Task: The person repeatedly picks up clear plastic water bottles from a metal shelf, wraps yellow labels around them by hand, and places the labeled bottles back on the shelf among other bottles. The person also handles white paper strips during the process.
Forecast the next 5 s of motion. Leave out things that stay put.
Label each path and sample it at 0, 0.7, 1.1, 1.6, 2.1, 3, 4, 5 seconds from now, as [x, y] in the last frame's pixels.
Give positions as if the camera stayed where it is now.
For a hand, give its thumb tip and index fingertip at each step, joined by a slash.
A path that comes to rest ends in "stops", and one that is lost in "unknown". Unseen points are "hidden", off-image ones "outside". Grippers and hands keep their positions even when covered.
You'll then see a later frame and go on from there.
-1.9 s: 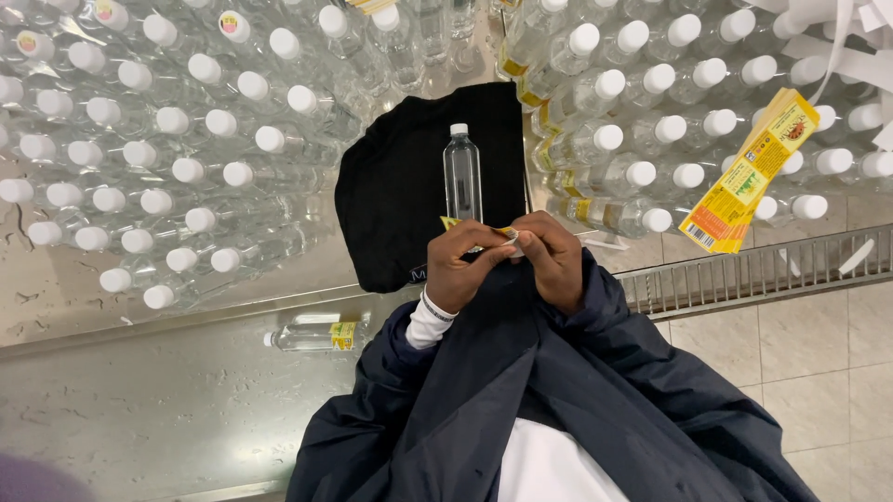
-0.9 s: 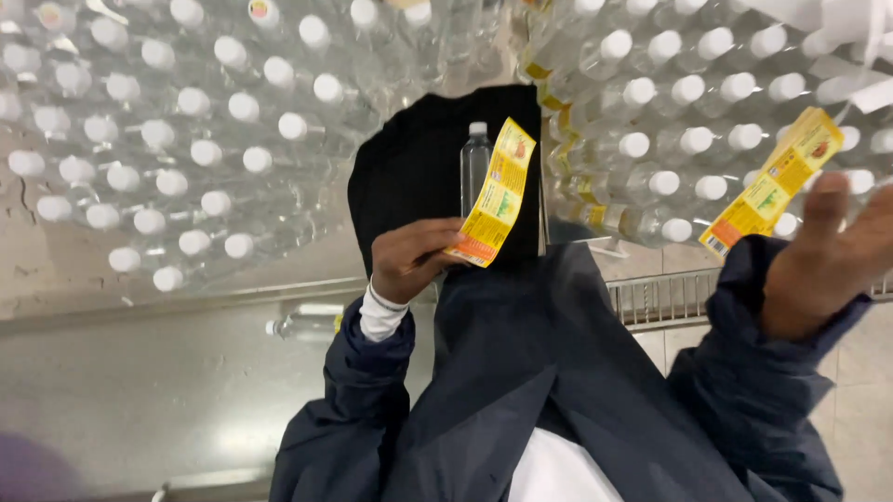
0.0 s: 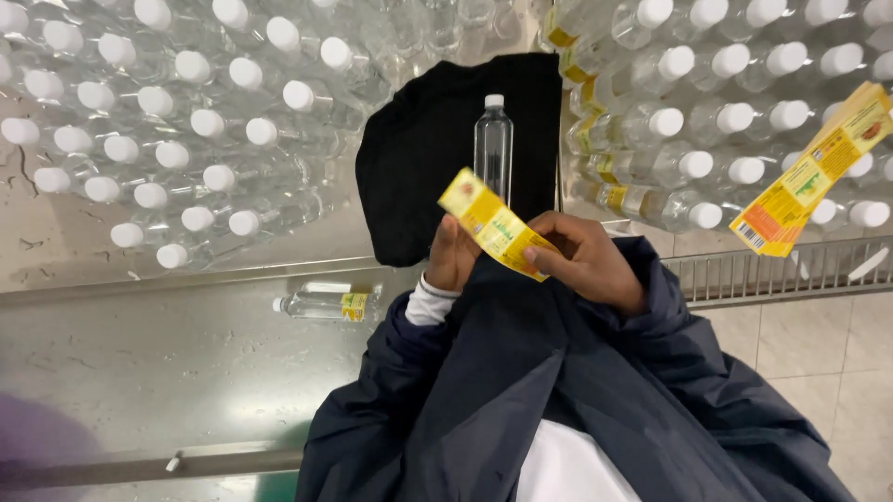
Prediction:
clear plastic water bottle: [493, 153] [493, 153] [493, 153] [493, 153] [493, 153] [513, 181] [487, 227] [602, 201]
yellow bottle label: [498, 227] [493, 209] [495, 207] [493, 208] [491, 207] [482, 221] [533, 249] hidden
left hand: [443, 219]/[490, 205] [464, 206]/[452, 204] [466, 207]/[455, 206] [466, 207]/[454, 205] [469, 205]/[458, 204] [510, 223]/[454, 175] [507, 236]/[493, 180] [622, 227]/[619, 164]
right hand: [525, 249]/[530, 238] [525, 215]/[532, 198] [526, 209]/[537, 193] [524, 210]/[535, 196] [536, 200]/[551, 178] [500, 204]/[538, 141] [477, 255]/[502, 196] [560, 225]/[556, 228]

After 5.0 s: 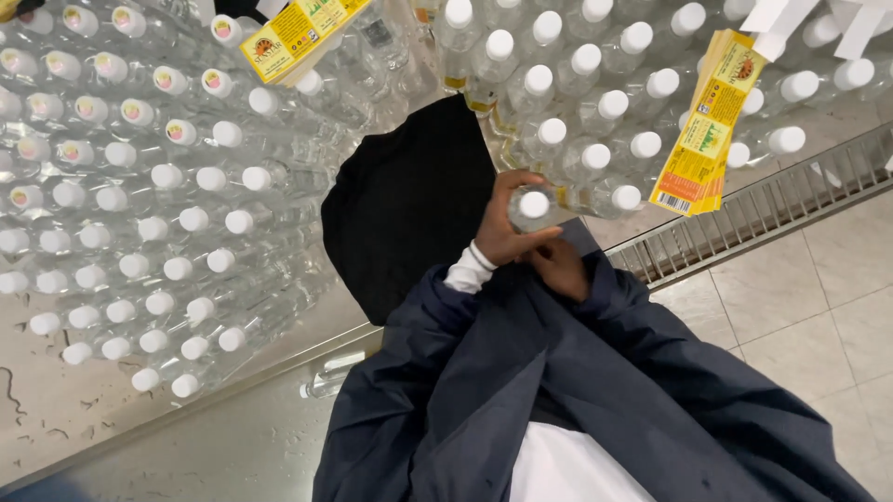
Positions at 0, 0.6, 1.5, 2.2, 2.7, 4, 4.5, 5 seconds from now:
stack of yellow labels: [303, 33] [303, 33] [521, 5] [548, 29] stops
clear plastic water bottle: hidden hidden hidden [391, 118] [443, 215] [434, 201] [442, 204] [446, 208]
left hand: [555, 230]/[529, 176] [437, 92]/[410, 65] [495, 15]/outside [384, 123]/[406, 120] [413, 176]/[399, 150] [461, 221]/[408, 198] [464, 221]/[415, 197] [495, 237]/[468, 207]
right hand: [516, 239]/[518, 242] [525, 223]/[520, 215] [504, 247]/[499, 233] [473, 252]/[482, 205] [450, 236]/[462, 202] [491, 275]/[493, 247] [658, 219]/[677, 202] [702, 215]/[702, 209]

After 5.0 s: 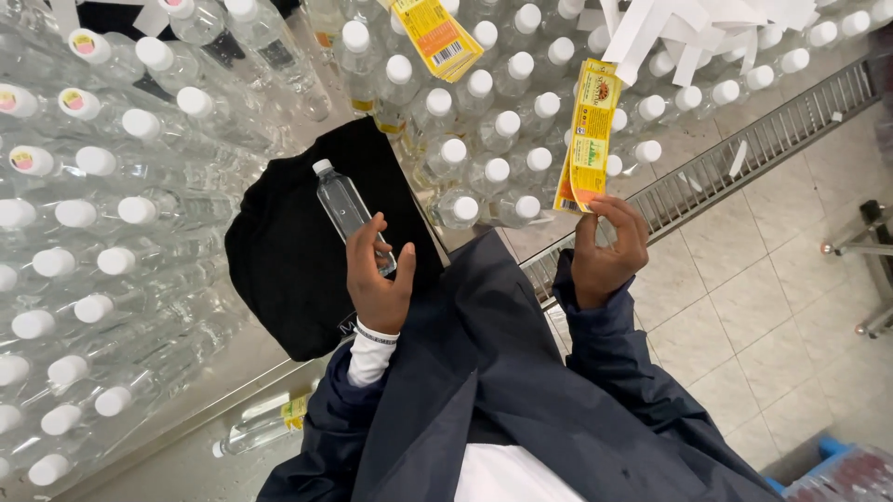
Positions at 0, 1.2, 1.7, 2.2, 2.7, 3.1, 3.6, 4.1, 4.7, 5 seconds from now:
clear plastic water bottle: [353, 216] [314, 235] stops
yellow bottle label: [593, 137] [344, 236] [367, 259] [421, 217] [419, 233] [395, 252] [378, 265] [380, 258] [348, 279] [352, 266]
white backing paper strip: hidden [324, 248] [353, 267] [417, 221] [408, 242] [398, 270] [366, 281] [362, 271] [430, 250] [462, 240]
left hand: [408, 243]/[378, 215] [417, 275]/[409, 263] [413, 283]/[407, 275] [379, 272]/[378, 263] [435, 288]/[411, 254] [417, 283]/[404, 275] [388, 285]/[382, 282] [378, 280]/[365, 271] [393, 281]/[389, 282] [390, 286]/[388, 287]
right hand: [590, 208]/[589, 202] [407, 280]/[412, 246] [441, 261]/[441, 257] [680, 75]/[743, 45] [416, 276]/[412, 260] [419, 281]/[411, 252] [391, 296]/[381, 262] [388, 283]/[380, 261] [405, 280]/[394, 267] [408, 276]/[396, 270]

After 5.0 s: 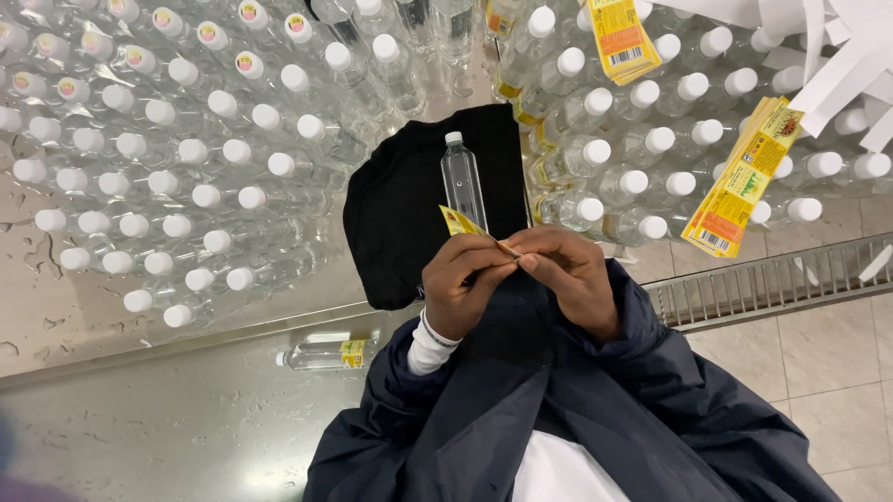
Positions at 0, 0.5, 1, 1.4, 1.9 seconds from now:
yellow bottle label: [474, 230] [460, 230] [448, 214] [491, 295] [506, 281]
white backing paper strip: [607, 231] [679, 230] [780, 167] stops
left hand: [513, 256]/[511, 256] [373, 234]/[373, 230] [404, 234]/[406, 213] [452, 330]/[425, 268] [420, 340]/[421, 248]
right hand: [525, 254]/[515, 246] [789, 243]/[790, 243] outside/[870, 214] [541, 254]/[523, 239] [575, 242]/[578, 230]

